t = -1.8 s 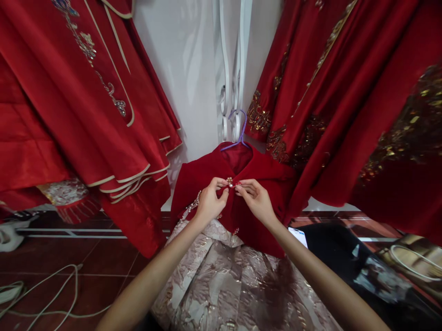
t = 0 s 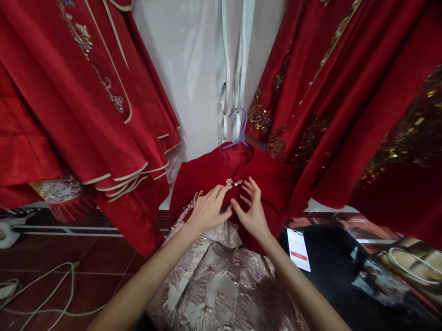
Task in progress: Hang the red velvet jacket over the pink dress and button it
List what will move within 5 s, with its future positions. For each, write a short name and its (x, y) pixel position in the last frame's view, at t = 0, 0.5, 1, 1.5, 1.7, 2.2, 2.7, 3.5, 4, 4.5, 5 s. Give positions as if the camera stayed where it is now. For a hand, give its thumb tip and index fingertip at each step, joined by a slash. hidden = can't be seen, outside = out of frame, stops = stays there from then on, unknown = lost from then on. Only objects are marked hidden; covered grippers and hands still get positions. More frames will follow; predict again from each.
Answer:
left hand: (229, 206)/(232, 188) (206, 213)/(208, 206) (219, 220)/(219, 222) (205, 212)/(199, 196) (207, 210)/(202, 198) (207, 206)/(206, 197) (206, 201)/(208, 196) (202, 224)/(208, 204) (188, 222)/(194, 217) (216, 255)/(204, 256) (225, 251)/(225, 246)
right hand: (234, 201)/(250, 180) (229, 217)/(231, 203) (263, 207)/(268, 200) (234, 217)/(238, 204) (215, 209)/(214, 201) (212, 199)/(206, 196) (213, 199)/(208, 197) (232, 214)/(229, 216) (232, 231)/(234, 225) (249, 216)/(255, 209) (224, 228)/(227, 224)

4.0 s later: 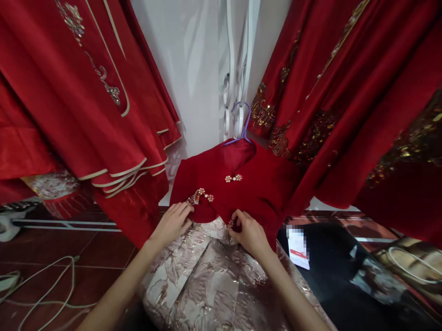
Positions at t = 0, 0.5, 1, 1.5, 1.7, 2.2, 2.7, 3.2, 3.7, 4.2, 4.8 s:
left hand: (187, 218)/(193, 214) (216, 253)/(204, 254) (225, 248)/(225, 244) (213, 224)/(213, 220) (215, 227)/(216, 223) (217, 226)/(217, 224) (212, 228)/(216, 225) (210, 228)/(215, 226) (211, 225)/(211, 223) (214, 227)/(214, 227) (215, 228)/(213, 227)
right hand: (232, 228)/(234, 222) (250, 214)/(256, 206) (224, 225)/(227, 222) (222, 227)/(225, 223) (221, 226)/(225, 221) (222, 224)/(220, 222) (222, 224)/(218, 222) (221, 224)/(217, 222) (235, 214)/(232, 213) (222, 230)/(224, 228) (222, 230)/(225, 229)

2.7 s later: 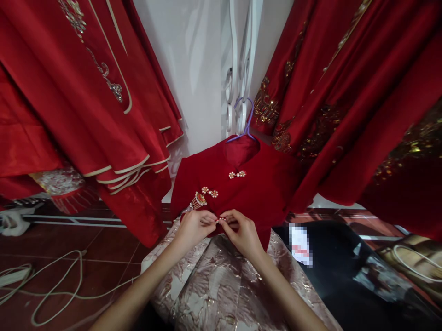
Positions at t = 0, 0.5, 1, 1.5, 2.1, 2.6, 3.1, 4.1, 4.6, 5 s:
left hand: (215, 225)/(218, 222) (213, 225)/(218, 223) (214, 222)/(213, 220) (217, 224)/(216, 224) (218, 225)/(216, 224) (221, 222)/(217, 224) (210, 197)/(212, 194) (225, 198)/(227, 199) (228, 184)/(231, 181) (241, 176)/(241, 175)
right hand: (224, 220)/(221, 219) (223, 221)/(219, 219) (238, 211)/(234, 210) (224, 226)/(226, 225) (224, 227)/(228, 226) (225, 228)/(230, 227) (232, 237)/(235, 235) (304, 243)/(297, 233) (294, 225)/(283, 224) (256, 228)/(247, 226)

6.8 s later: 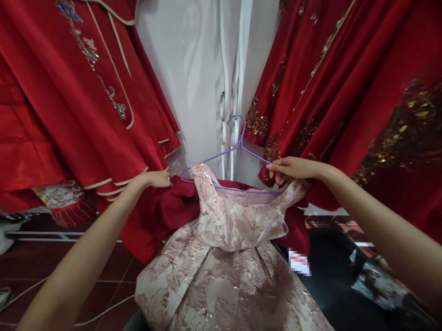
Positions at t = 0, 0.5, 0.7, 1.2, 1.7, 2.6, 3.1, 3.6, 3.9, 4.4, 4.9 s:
red velvet jacket: (176, 204) (180, 233) stops
pink brocade dress: (231, 257) (233, 258) (235, 259) (232, 262) (227, 276) (231, 273) (233, 270) (229, 266) (230, 266) stops
left hand: (173, 187)/(169, 188) (199, 167)/(201, 163) (204, 168)/(204, 166) (181, 179)/(178, 184) (216, 192)/(215, 195) (236, 213)/(234, 214) (238, 194)/(239, 198) (176, 182)/(177, 183) (174, 185)/(175, 186) (195, 167)/(197, 166) (190, 217)/(186, 215)
right hand: (264, 168)/(271, 179) (274, 172)/(273, 168) (291, 182)/(283, 171) (307, 192)/(304, 191) unknown

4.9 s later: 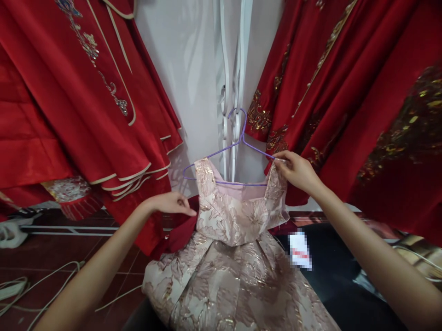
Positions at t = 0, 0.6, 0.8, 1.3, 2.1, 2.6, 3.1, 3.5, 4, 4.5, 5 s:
red velvet jacket: (181, 228) (182, 192) (192, 184) (222, 161) (244, 166) (247, 172) (253, 183) (236, 189) (239, 190) stops
pink brocade dress: (233, 256) (235, 250) (229, 277) stops
left hand: (192, 212)/(188, 210) (196, 159)/(194, 158) unknown
right hand: (276, 162)/(272, 158) (274, 160)/(269, 157) (272, 150)/(276, 159) (245, 168)/(245, 163) (301, 155)/(287, 150) (319, 160)/(308, 165) (254, 186)/(247, 180) (238, 195)/(237, 194) (239, 177)/(239, 172) stops

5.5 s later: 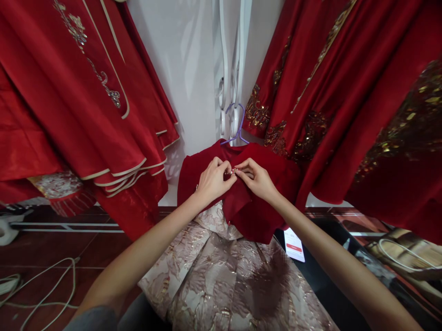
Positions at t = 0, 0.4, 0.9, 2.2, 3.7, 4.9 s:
left hand: (234, 175)/(231, 174) (234, 176)/(231, 176) (235, 178)/(234, 179) (229, 228)/(238, 228) (206, 189)/(207, 187) (208, 209)/(206, 209)
right hand: (237, 172)/(238, 170) (236, 175)/(237, 169) (237, 176)/(239, 169) (249, 215)/(252, 202) (211, 187)/(207, 186) (231, 219)/(233, 215)

